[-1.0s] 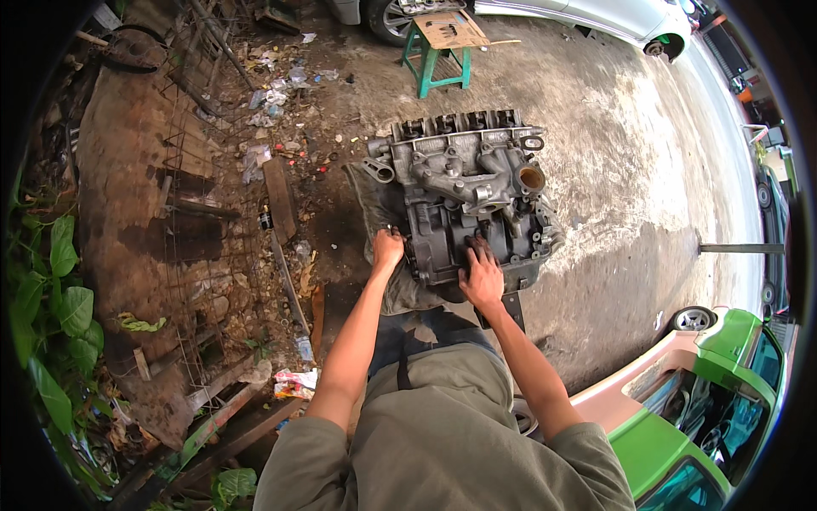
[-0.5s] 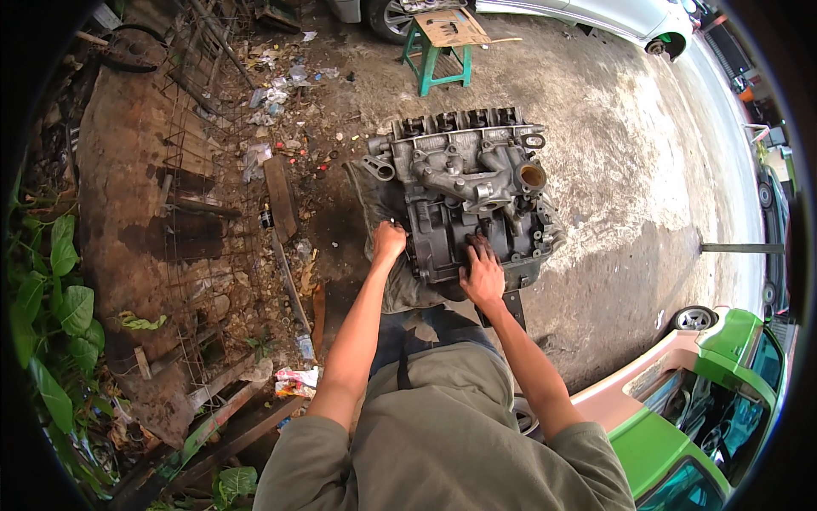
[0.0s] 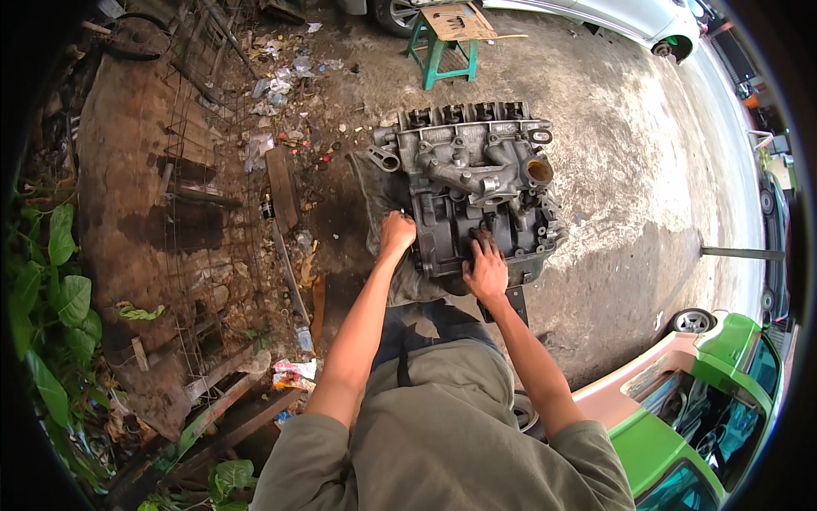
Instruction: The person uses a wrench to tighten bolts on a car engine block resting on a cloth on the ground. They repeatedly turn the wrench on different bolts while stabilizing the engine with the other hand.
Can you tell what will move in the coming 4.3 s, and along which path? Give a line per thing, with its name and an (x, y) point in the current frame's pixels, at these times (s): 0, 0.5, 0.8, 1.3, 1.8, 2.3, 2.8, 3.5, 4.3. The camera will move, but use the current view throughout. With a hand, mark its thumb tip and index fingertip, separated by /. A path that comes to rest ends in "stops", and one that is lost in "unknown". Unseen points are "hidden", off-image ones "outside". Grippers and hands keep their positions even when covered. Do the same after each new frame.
small metal wrench: (402, 213) (404, 212) (412, 256) (378, 250) (398, 212) (396, 212) (402, 221) (385, 248) (399, 210)
left hand: (407, 214)/(406, 223) (409, 215)/(406, 221) (414, 259)/(416, 259) (378, 242)/(389, 251) (403, 213)/(404, 220) (403, 212)/(399, 219) (407, 223)/(408, 232) (384, 240)/(392, 251) (403, 214)/(402, 219)

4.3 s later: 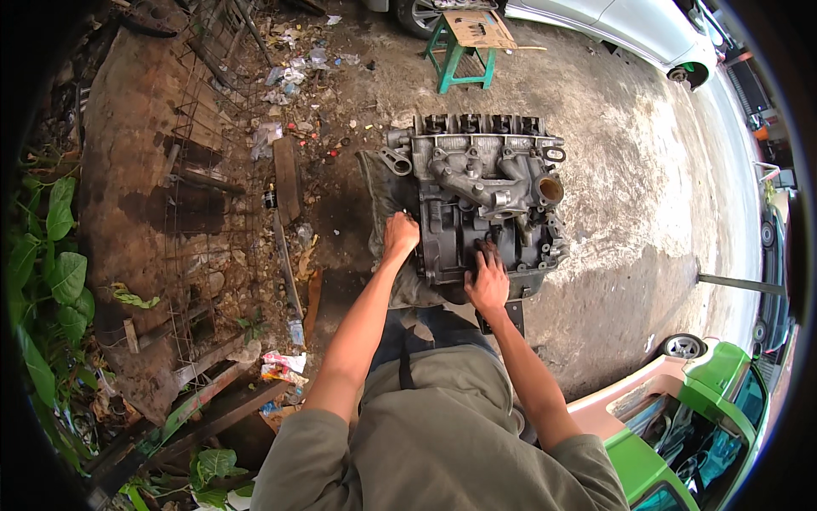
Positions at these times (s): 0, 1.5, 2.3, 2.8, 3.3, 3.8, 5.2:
small metal wrench: (405, 213) (411, 241) (404, 243) (394, 260) (403, 260) (413, 266) (418, 266)
left hand: (408, 218)/(407, 222) (409, 235)/(417, 244) (400, 234)/(411, 239) (395, 261)/(400, 250) (409, 264)/(410, 258) (416, 256)/(413, 261) (423, 271)/(422, 274)

